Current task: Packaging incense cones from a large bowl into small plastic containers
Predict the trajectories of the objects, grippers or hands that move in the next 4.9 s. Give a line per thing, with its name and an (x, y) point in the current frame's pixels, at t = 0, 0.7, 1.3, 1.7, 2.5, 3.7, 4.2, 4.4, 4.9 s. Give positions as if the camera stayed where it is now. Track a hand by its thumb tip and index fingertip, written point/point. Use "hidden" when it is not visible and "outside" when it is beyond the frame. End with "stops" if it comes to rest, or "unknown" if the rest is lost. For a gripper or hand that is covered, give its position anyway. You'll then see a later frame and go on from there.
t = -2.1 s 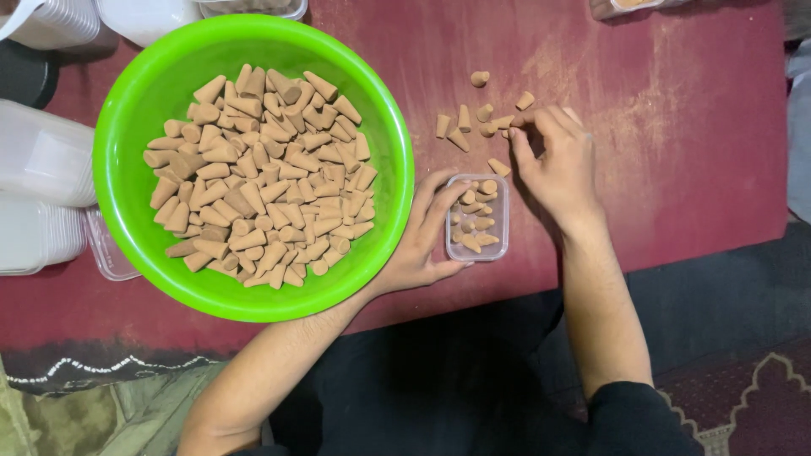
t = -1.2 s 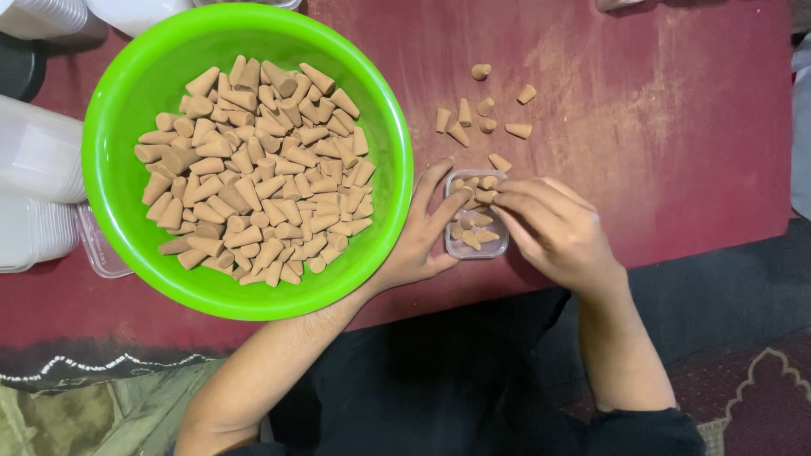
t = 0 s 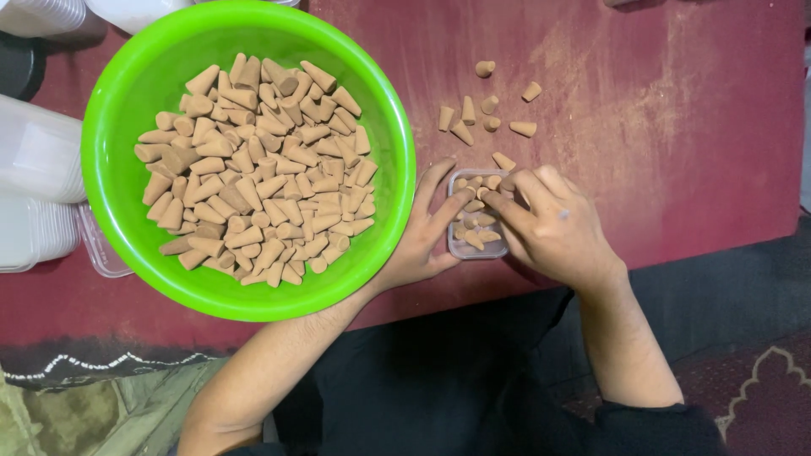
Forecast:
tan incense cone: (522, 128) (522, 128) (526, 161) (480, 212) (485, 207) hidden hidden hidden hidden
tan incense cone: (531, 91) (531, 91) (531, 91) (531, 91) (531, 91) (528, 99) (492, 213) stops
left hand: (467, 253)/(474, 197) (471, 250)/(477, 194) (463, 251)/(475, 194) (461, 255)/(474, 196) (468, 248)/(476, 204) (483, 248)/(473, 215) (474, 244)/(477, 212) stops
right hand: (498, 206)/(492, 202) (533, 178)/(517, 167) (535, 168)/(532, 152) (486, 219)/(476, 212) (503, 219)/(489, 214) (524, 99)/(524, 89) (493, 222)/(490, 218) stops

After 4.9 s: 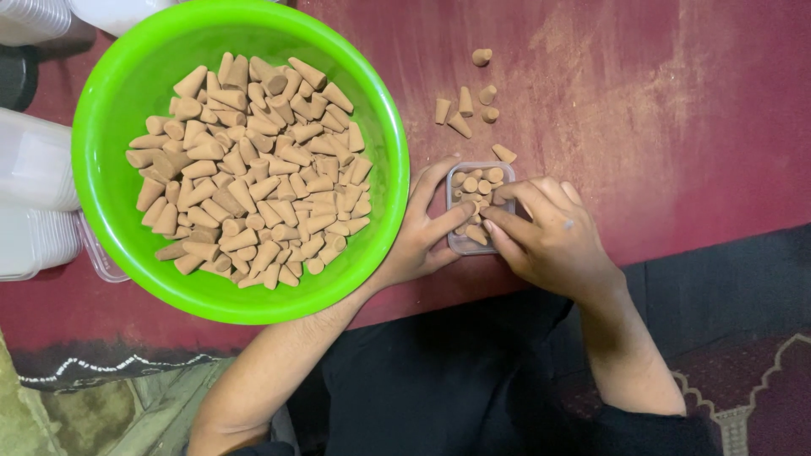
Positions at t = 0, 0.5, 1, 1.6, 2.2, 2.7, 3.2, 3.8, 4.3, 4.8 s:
tan incense cone: (504, 153) (505, 150) (475, 193) (486, 224) stops
tan incense cone: (490, 114) (490, 114) (490, 114) (490, 114) (490, 114) (490, 114) (498, 118) (483, 230) (463, 218) (464, 219)
left hand: (472, 240)/(473, 207) (477, 257)/(466, 198) (471, 241)/(461, 192) (463, 243)/(464, 189) (465, 243)/(464, 190) (464, 244)/(464, 192) (463, 242)/(465, 187) (466, 245)/(466, 190) (459, 249)/(464, 188) (460, 248)/(465, 186)
right hand: (490, 218)/(487, 213) (508, 159)/(502, 144) (480, 201)/(477, 195) (488, 233)/(490, 230) (484, 245)/(476, 227) (494, 234)/(485, 216) (491, 126)/(496, 112) (490, 239)/(482, 237) (463, 228)/(464, 227) (470, 225)/(467, 227)

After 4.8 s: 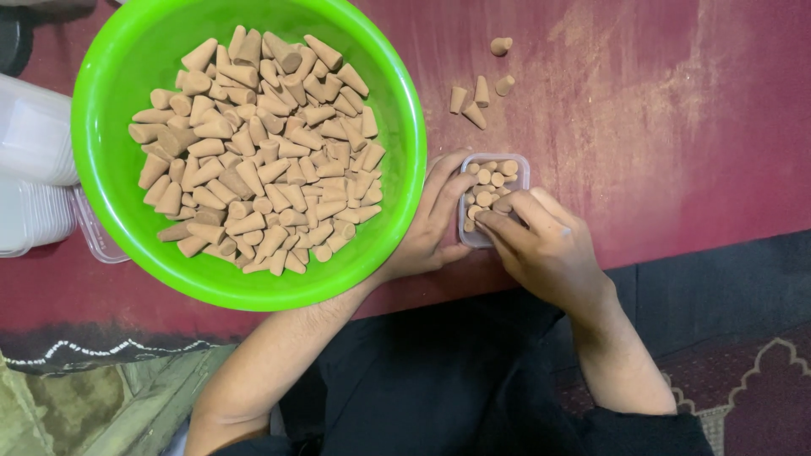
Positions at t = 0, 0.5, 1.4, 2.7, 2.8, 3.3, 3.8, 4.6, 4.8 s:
tan incense cone: (504, 85) (504, 85) (520, 237) (541, 211) (560, 203) (540, 225) (407, 239) hidden hidden
tan incense cone: hidden hidden hidden hidden hidden hidden hidden (523, 280) (524, 248)
left hand: (469, 240)/(480, 177) (473, 236)/(481, 178) (494, 244)/(482, 201) (490, 262)/(483, 211) (487, 277)/(478, 222) (265, 209)/(255, 173) (229, 195)/(251, 161) (525, 294)/(521, 274) (491, 260)/(493, 244)
right hand: (483, 218)/(479, 219) (520, 157)/(518, 138) (513, 245)/(516, 235) (543, 212)/(555, 207) (567, 202)/(572, 198) (542, 226)/(556, 221) (465, 248)/(459, 229) (512, 284)/(522, 290) (535, 250)/(540, 247)

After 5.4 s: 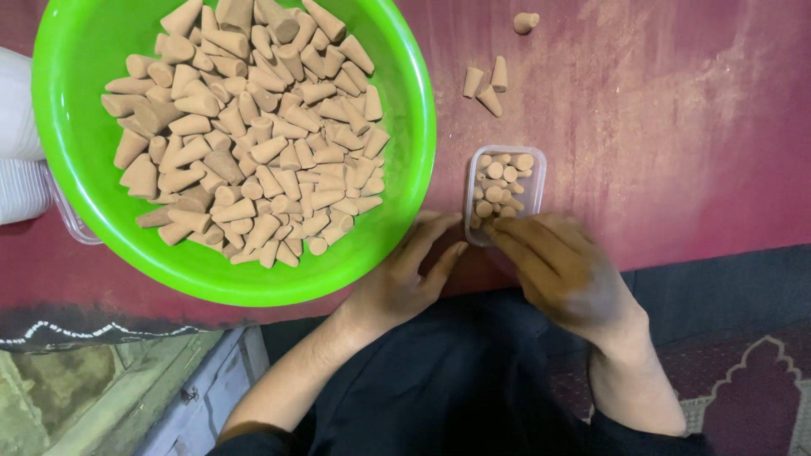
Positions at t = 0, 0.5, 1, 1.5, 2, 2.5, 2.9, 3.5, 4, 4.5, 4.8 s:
tan incense cone: hidden hidden hidden hidden hidden hidden hidden (517, 263) (551, 215) (513, 190) (489, 180)
left hand: (460, 239)/(467, 212) (447, 321)/(442, 305) (320, 209)/(302, 180) (335, 185)/(373, 141) (301, 167)/(296, 153) (336, 149)/(334, 131) (400, 205)/(402, 183) (529, 272)/(525, 258) (506, 246)/(508, 200) (497, 240)/(499, 197) (496, 241)/(493, 201)
right hand: (505, 248)/(490, 238) (501, 252)/(486, 235) (539, 247)/(522, 247) (546, 258)/(533, 259) (538, 251)/(528, 256) (540, 260)/(532, 262) (537, 257)/(530, 257) (517, 268)/(531, 260) (552, 221)/(567, 218) (518, 194)/(521, 193) (495, 186)/(489, 185)

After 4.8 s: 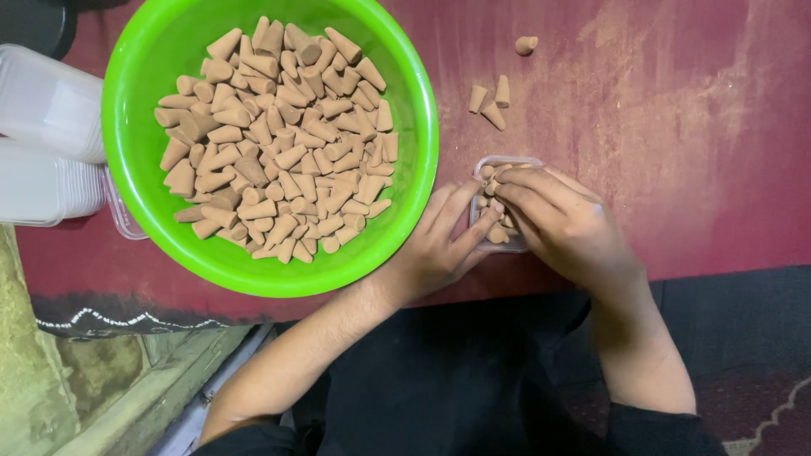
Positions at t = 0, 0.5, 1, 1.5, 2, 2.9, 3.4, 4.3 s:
tan incense cone: (493, 115) (493, 115) (493, 115) (493, 115) (500, 140) (515, 195) (499, 193) (494, 194)
left hand: (501, 246)/(498, 208) (501, 242)/(501, 205) (499, 244)/(500, 209) (497, 247)/(501, 215) (504, 256)/(483, 205) (500, 240)/(484, 196) (494, 233)/(486, 204) (510, 256)/(481, 210)
right hand: (497, 191)/(491, 190) (494, 179)/(489, 176) (503, 191)/(491, 189) (499, 196)/(470, 186) (478, 116)/(483, 97) (512, 200)/(514, 201) (501, 195)/(496, 194) (520, 118)/(528, 93)

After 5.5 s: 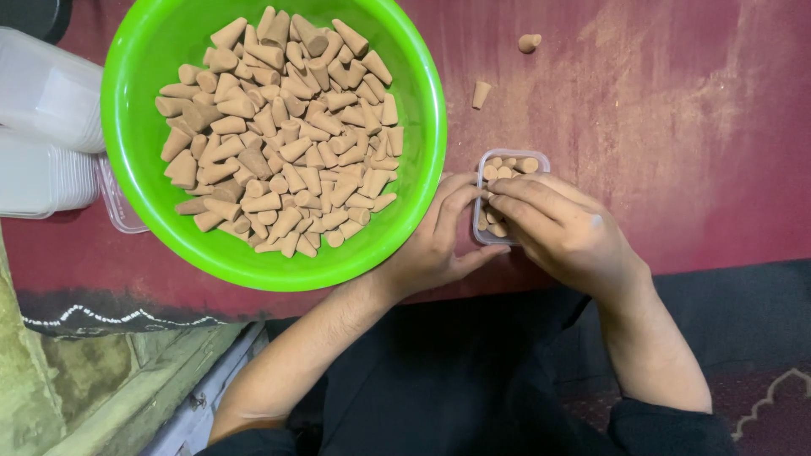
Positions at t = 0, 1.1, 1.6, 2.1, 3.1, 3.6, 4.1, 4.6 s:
tan incense cone: (480, 94) (480, 94) (480, 94) (521, 107) (535, 205) (568, 208) (558, 206) (525, 199)
left hand: (514, 241)/(488, 188) (510, 241)/(486, 189) (511, 248)/(481, 193) (482, 214)/(486, 190) (520, 249)/(518, 209) (536, 246)/(518, 209) (519, 259)/(520, 207) (506, 250)/(494, 187)
right hand: (499, 206)/(488, 202) (499, 206)/(491, 206) (507, 110)/(507, 93) (516, 112)/(523, 108) (531, 216)/(535, 210) (552, 207)/(568, 198) (558, 208)/(561, 202) (527, 203)/(525, 190)

